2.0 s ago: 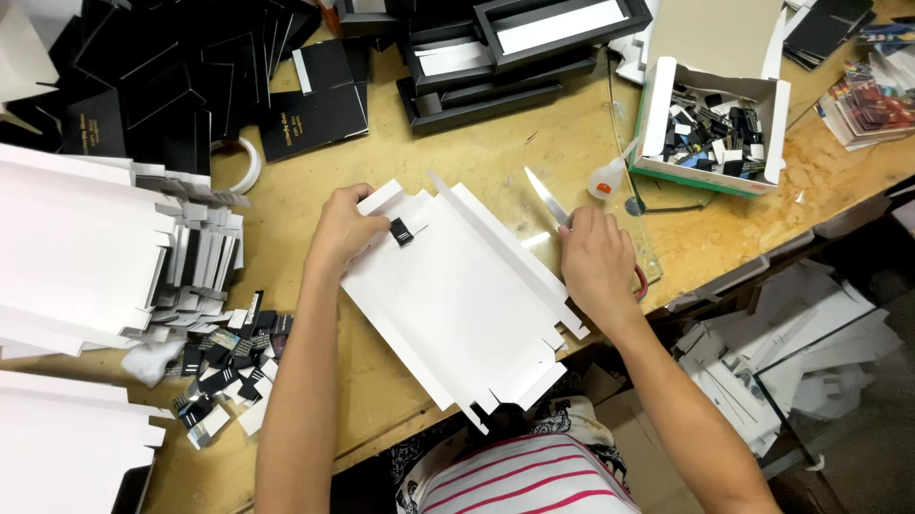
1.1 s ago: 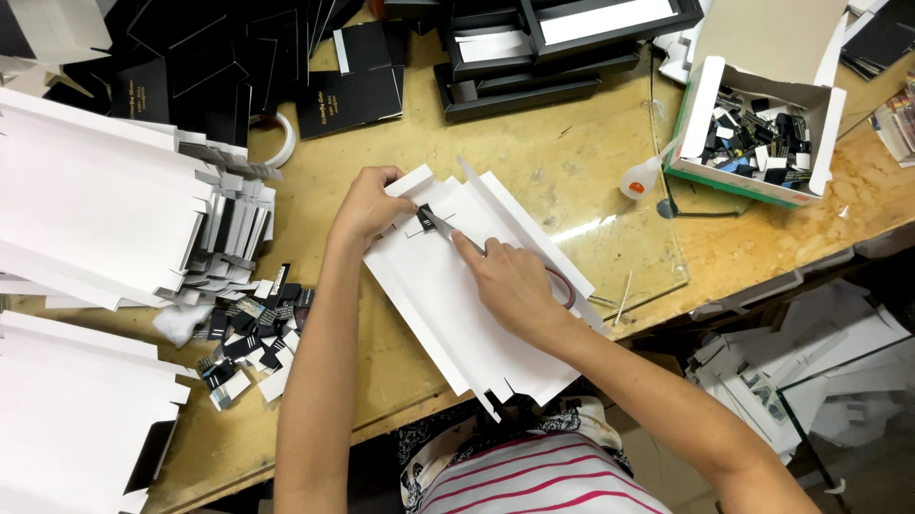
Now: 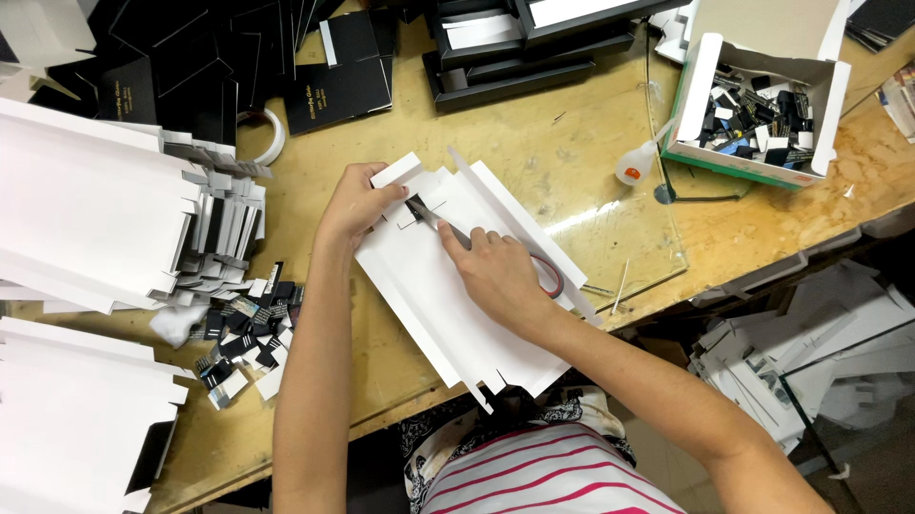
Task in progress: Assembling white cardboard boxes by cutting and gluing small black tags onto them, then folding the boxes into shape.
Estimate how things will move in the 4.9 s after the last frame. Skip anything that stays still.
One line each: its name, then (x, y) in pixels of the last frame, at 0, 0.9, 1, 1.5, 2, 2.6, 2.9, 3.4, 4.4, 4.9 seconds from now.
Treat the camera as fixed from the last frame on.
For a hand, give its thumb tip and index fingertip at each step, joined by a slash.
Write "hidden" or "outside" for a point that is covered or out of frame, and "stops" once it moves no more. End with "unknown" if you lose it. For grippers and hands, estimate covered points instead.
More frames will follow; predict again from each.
scissors with red and grey handles: (476, 248) (474, 248) (476, 250) (474, 248) (476, 246) (477, 247) (489, 244) (602, 227) (618, 236) (618, 236)
flat white cardboard box blank: (469, 280) (466, 280) (467, 281) (463, 284) (466, 284) (466, 283) (467, 281) (487, 255) (481, 300) (478, 300)
small black tag: (416, 207) (412, 207) (413, 208) (409, 208) (408, 207) (410, 208) (411, 200) (411, 203) (413, 226) (413, 221)
left hand: (414, 198)/(413, 191) (406, 196)/(404, 190) (406, 196)/(404, 189) (362, 139)/(387, 175) (401, 195)/(407, 198) (396, 197)/(403, 203) (403, 191)/(403, 194) (399, 199)/(400, 202) (398, 217)/(394, 220) (397, 212)/(400, 222)
right hand: (468, 255)/(445, 229) (464, 254)/(443, 227) (468, 257)/(449, 230) (463, 254)/(442, 226) (467, 253)/(443, 222) (469, 261)/(451, 237) (475, 249)/(461, 225) (577, 218)/(582, 210) (433, 288)/(426, 229) (425, 281)/(424, 220)

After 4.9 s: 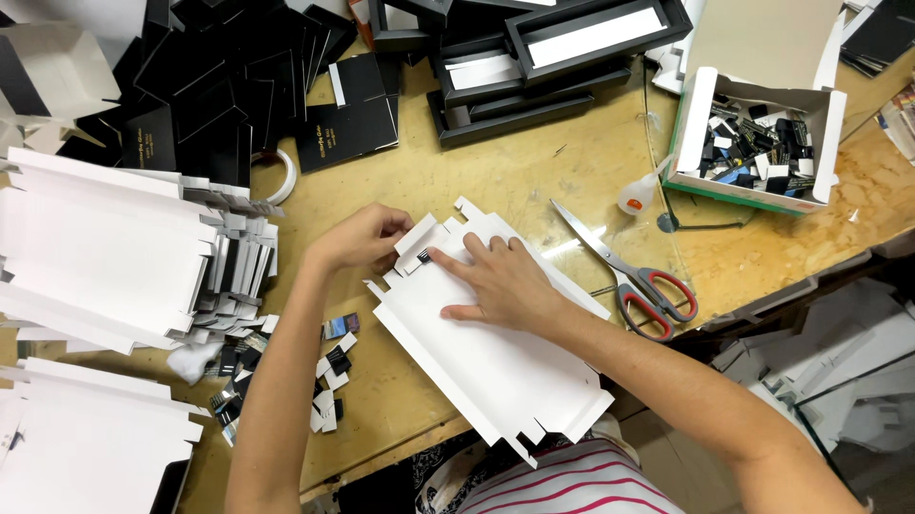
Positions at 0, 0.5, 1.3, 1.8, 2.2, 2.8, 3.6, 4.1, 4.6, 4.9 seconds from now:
small glue bottle with orange label: (638, 196) (638, 196) (638, 196) (565, 212) (505, 245) (483, 242) (535, 252) (536, 251) (536, 283) (538, 284)
left hand: (408, 245)/(411, 254) (390, 233)/(389, 229) (418, 252)/(449, 220) (420, 249)/(452, 224) (420, 251)/(448, 224) (419, 251)/(446, 224) (421, 251)/(437, 244) (421, 250)/(445, 240) (422, 246)/(442, 230) (436, 236)/(440, 218)
right hand: (437, 314)/(435, 253) (437, 311)/(430, 253) (645, 199)/(690, 158) (554, 226)/(573, 198) (504, 253)/(509, 242) (494, 245)/(490, 237) (533, 254)/(529, 243) (529, 251)/(526, 243) (530, 280)/(521, 269) (533, 279)/(523, 269)

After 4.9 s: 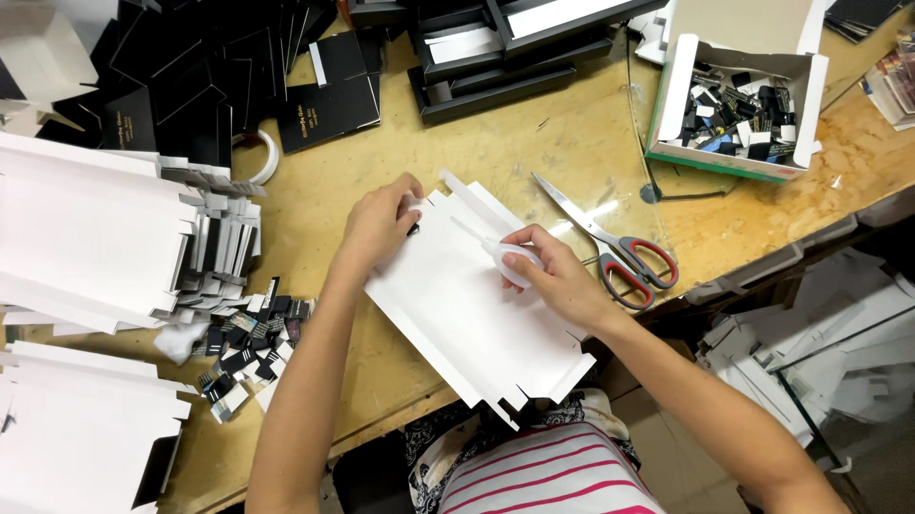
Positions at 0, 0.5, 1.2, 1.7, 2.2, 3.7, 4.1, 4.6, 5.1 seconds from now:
small glue bottle with orange label: (515, 263) (518, 264) (464, 248) (442, 253) (438, 249) (570, 138) stops
flat white cardboard box blank: (478, 297) (475, 304) (486, 270) (486, 268) (485, 267) (464, 270) (463, 267) (463, 266) (454, 263)
small black tag: (413, 228) (411, 233) (402, 233) (400, 232) (399, 231) (385, 230) stops
left hand: (416, 220)/(419, 201) (415, 220)/(408, 192) (381, 260)/(385, 227) (378, 249)/(383, 217) (378, 247)/(379, 216) (417, 324)/(361, 302) (411, 324)/(357, 301) stops
right hand: (508, 257)/(500, 248) (512, 261)/(505, 249) (454, 253)/(454, 245) (433, 257)/(433, 249) (430, 252)/(431, 243) (403, 275)/(368, 241) (408, 276)/(348, 238) (403, 277)/(345, 238) (444, 202)/(421, 135)

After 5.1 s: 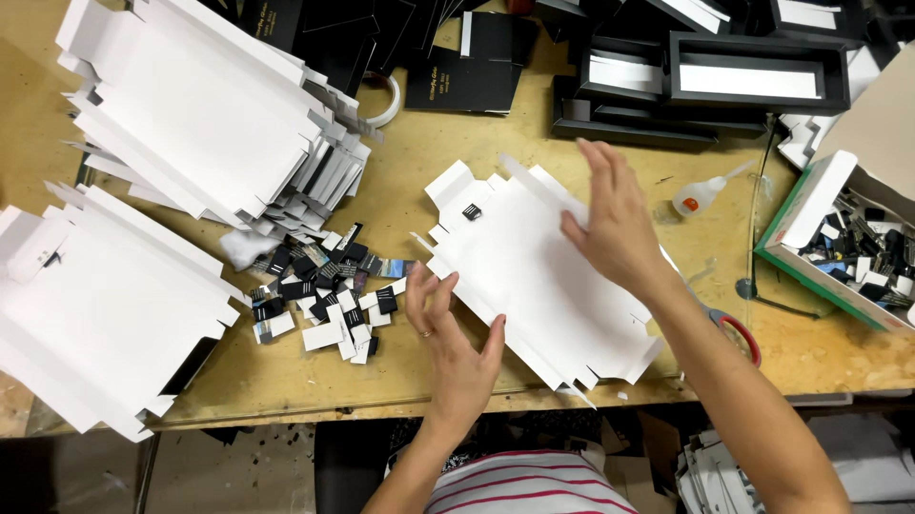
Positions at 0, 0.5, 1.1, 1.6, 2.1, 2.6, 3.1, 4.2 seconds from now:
scissors with red and grey handles: (709, 314) (709, 314) (709, 314) (709, 314) (709, 314) (709, 314) (694, 303) (750, 355)
flat white cardboard box blank: (540, 274) (354, 291) (109, 288) stops
flat white cardboard box blank: (197, 111) (197, 111) (203, 111) (202, 113) (273, 108) (554, 317) (554, 300) (554, 300)
small black tag: (472, 213) (244, 201) (18, 210) (18, 210) (18, 210) (18, 210) (18, 210) hidden
left hand: (499, 316)/(458, 278) (264, 403)/(76, 415) outside/(10, 453) (122, 425)/(115, 434) (159, 418)/(201, 418) (387, 220)/(387, 215) (397, 310)/(393, 289) (570, 358)/(554, 359)
right hand: (568, 214)/(581, 143) (396, 263)/(391, 160) (276, 80)/(272, 54) (284, 68)/(269, 73) (415, 94)/(409, 89) (643, 346)/(654, 300) (698, 344)/(705, 313) (654, 421)/(670, 398)

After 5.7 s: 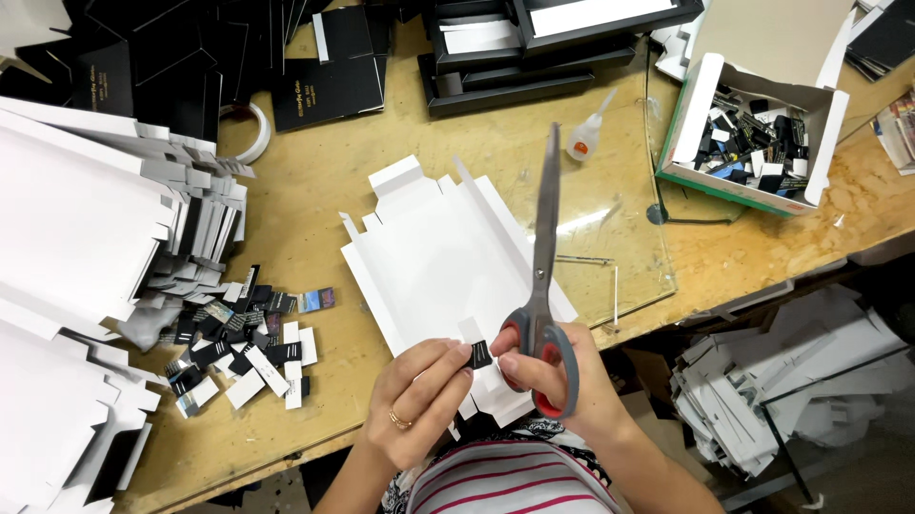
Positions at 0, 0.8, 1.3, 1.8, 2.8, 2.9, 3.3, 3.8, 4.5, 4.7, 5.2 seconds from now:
scissors with red and grey handles: (542, 286) (518, 321) (538, 313) (540, 312) (590, 308) (591, 308) (634, 339) (658, 387) (634, 395) (633, 395) (624, 401)
small black tag: (479, 354) (494, 339) (502, 343) (502, 331) (542, 338) (543, 334) (588, 332) (605, 306) (627, 314) stops
left hand: (465, 371)/(464, 368) (493, 354)/(488, 330) (502, 357)/(502, 337) (504, 347)/(503, 347) (556, 346)/(540, 337) (557, 338)/(542, 331) (595, 345)/(600, 288) (602, 298)/(601, 265) (628, 309)/(640, 280) stops
right hand: (500, 359)/(496, 354) (499, 365)/(502, 363) (498, 366)/(501, 370) (513, 361)/(513, 366) (547, 360)/(551, 360) (548, 355)/(551, 359) (594, 358)/(601, 362) (659, 453)/(605, 409) (663, 481)/(598, 433) (656, 474)/(598, 437) (593, 473)/(595, 444)

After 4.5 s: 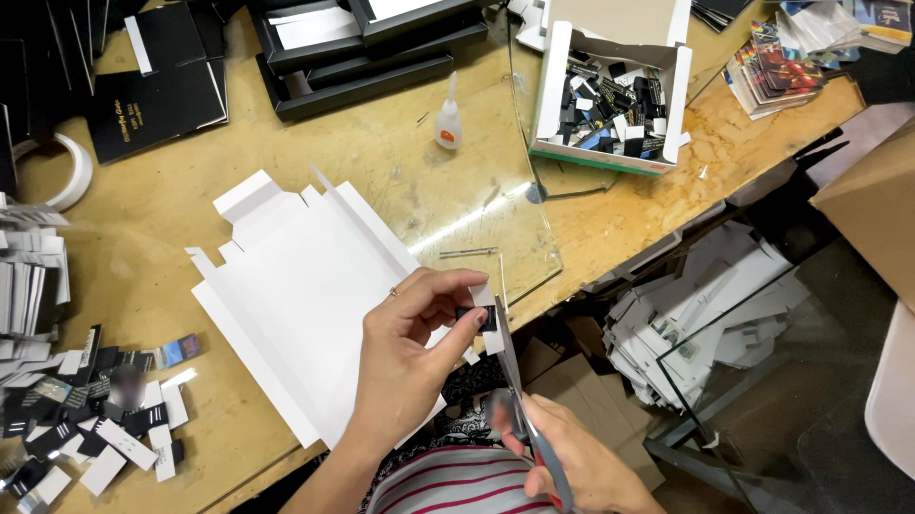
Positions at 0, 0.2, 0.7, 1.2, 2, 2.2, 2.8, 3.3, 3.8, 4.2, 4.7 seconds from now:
small black tag: (480, 318) (482, 318) (485, 321) (484, 322) (486, 323) (486, 323) (494, 336) (497, 340) (495, 338) (507, 341) (512, 346)
left hand: (482, 312)/(487, 281) (484, 314)/(487, 281) (485, 315)/(492, 283) (484, 317)/(489, 282) (489, 318)/(495, 277) (486, 318)/(492, 276) (494, 331)/(494, 297) (497, 334)/(469, 292) (496, 332)/(461, 296) (511, 332)/(502, 341) (511, 337)/(508, 349)
right hand: (537, 484)/(496, 432) (531, 476)/(497, 437) (489, 479)/(496, 444) (538, 478)/(495, 452) (534, 484)/(505, 456) (524, 476)/(503, 460) (528, 478)/(494, 446) (525, 487)/(499, 446) (514, 470)/(506, 448) (523, 479)/(509, 440) (522, 475)/(511, 440)

